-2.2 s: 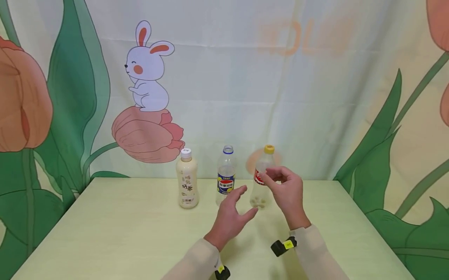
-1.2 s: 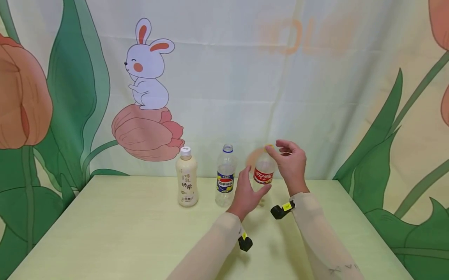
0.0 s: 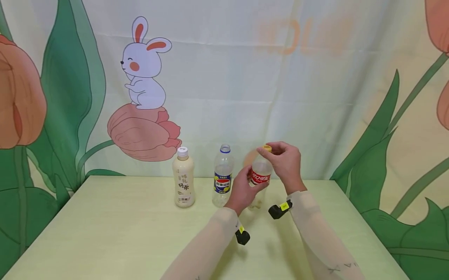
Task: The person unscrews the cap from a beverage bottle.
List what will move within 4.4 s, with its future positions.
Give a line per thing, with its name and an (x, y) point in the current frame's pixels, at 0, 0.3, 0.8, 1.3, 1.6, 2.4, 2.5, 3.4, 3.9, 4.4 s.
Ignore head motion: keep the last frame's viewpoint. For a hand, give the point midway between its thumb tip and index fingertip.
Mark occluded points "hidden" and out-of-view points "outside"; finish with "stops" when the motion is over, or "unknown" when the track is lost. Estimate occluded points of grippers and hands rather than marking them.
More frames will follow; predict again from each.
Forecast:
clear cola bottle with red label: (260, 178) (258, 181) (249, 189) (236, 197) (231, 201) (227, 204) stops
yellow bottle cap: (267, 148) (265, 148) (255, 154) (243, 162) (236, 166) (232, 167) stops
left hand: (254, 170) (252, 171) (245, 179) (234, 187) (230, 190) (227, 192) stops
right hand: (253, 147) (251, 147) (242, 153) (232, 161) (226, 164) (222, 165) stops

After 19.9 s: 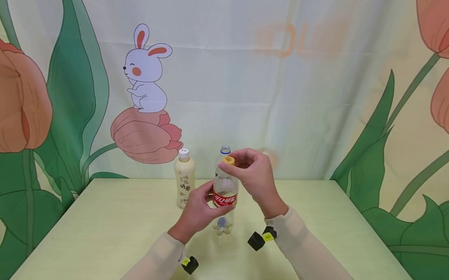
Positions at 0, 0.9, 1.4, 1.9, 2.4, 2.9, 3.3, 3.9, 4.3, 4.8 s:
clear cola bottle with red label: (225, 197) (224, 197) (225, 198) (225, 198) (225, 198) (225, 198) (225, 198) (229, 195) (237, 190) (246, 184)
yellow bottle cap: (228, 161) (227, 160) (228, 161) (228, 160) (228, 160) (228, 160) (227, 160) (237, 158) (248, 176) (257, 197)
right hand: (220, 159) (220, 155) (220, 159) (219, 156) (219, 156) (218, 160) (218, 157) (229, 157) (238, 174) (246, 192)

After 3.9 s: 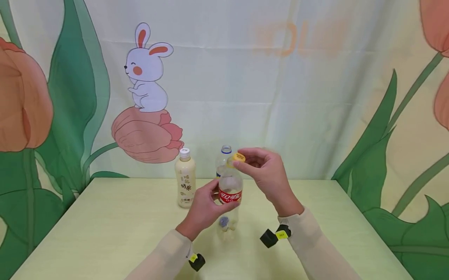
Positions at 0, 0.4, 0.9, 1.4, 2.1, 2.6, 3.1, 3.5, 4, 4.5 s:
clear cola bottle with red label: (229, 195) (238, 189) (247, 184) (255, 179) (260, 178) stops
yellow bottle cap: (239, 158) (249, 176) (258, 197) (255, 212) (259, 219) (262, 222) stops
left hand: (229, 185) (236, 180) (245, 176) (251, 172) (254, 170) (255, 171) (255, 172) (255, 174) (253, 176) (246, 182)
right hand: (230, 157) (239, 174) (247, 191) (245, 205) (249, 212) (251, 214) (252, 215) (252, 216) (252, 207) (251, 204)

